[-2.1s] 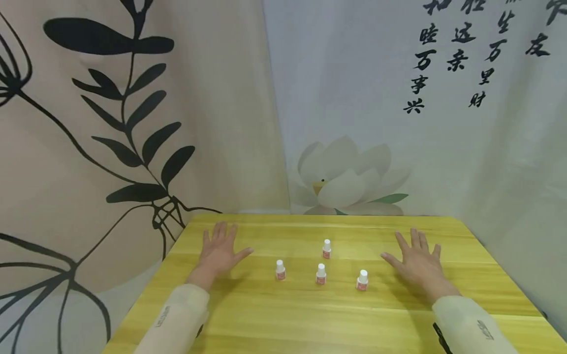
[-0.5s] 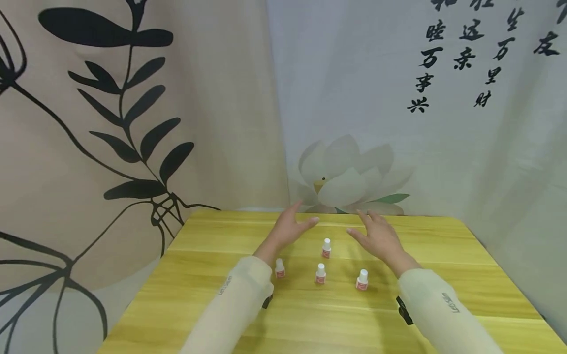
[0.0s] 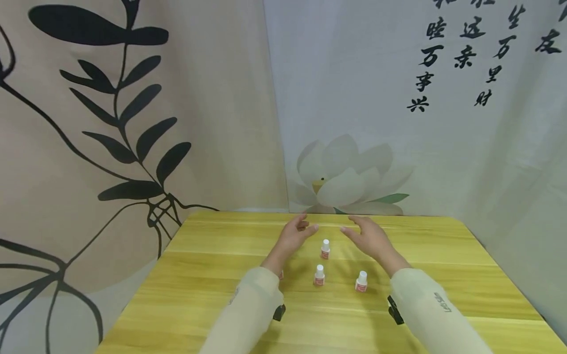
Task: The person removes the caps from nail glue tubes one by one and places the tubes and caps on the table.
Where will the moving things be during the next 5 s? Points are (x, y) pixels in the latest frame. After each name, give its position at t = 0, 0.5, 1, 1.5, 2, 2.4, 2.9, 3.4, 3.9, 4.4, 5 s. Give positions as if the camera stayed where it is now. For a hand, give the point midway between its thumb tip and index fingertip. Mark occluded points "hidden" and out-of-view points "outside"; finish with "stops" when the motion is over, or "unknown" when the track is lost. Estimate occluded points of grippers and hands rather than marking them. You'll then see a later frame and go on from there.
left hand: (307, 219) (311, 233) (315, 242) (316, 246) (317, 250) (320, 252) stops
right hand: (340, 222) (332, 228) (328, 234) (324, 237) (321, 239) stops

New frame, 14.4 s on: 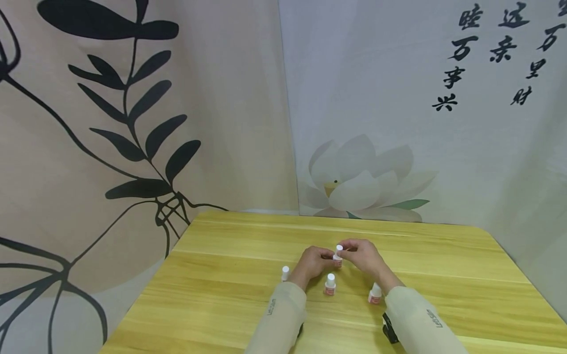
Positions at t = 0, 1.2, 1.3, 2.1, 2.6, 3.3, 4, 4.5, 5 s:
white nail glue cap with brush: (339, 248) (345, 242) (346, 242) (349, 243) (349, 244) (357, 244) (358, 244) stops
right hand: (332, 250) (339, 243) (339, 243) (341, 244) (341, 245) (351, 241) stops

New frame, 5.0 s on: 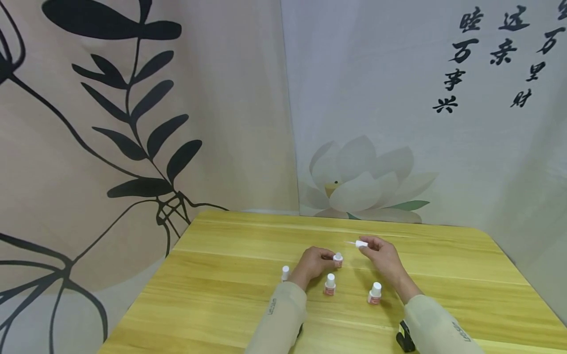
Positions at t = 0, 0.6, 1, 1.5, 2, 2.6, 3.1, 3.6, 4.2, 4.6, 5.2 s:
white nail glue cap with brush: (361, 244) (364, 245) (363, 245) (363, 246) (363, 246) (364, 248) (364, 252) (365, 255) (364, 259) stops
right hand: (354, 242) (355, 243) (356, 243) (356, 245) (356, 245) (357, 247) (357, 252) (358, 256) (357, 260) stops

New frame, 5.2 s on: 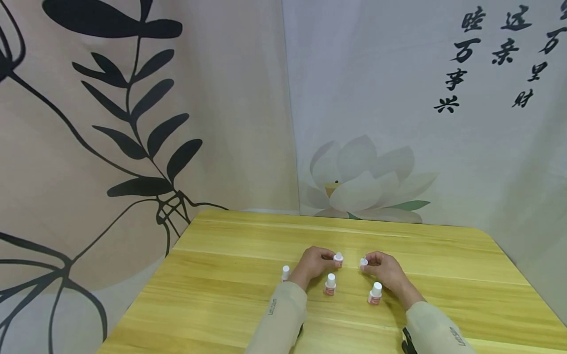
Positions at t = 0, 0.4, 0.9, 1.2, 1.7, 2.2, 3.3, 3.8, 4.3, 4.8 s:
left hand: (334, 262) (335, 262) (335, 263) (333, 263) (327, 254) (325, 241) (349, 241) (369, 259) (372, 284) (371, 285)
right hand: (357, 264) (356, 265) (357, 265) (357, 263) (366, 263) (380, 259) (387, 278) (378, 285) (373, 291) (370, 295)

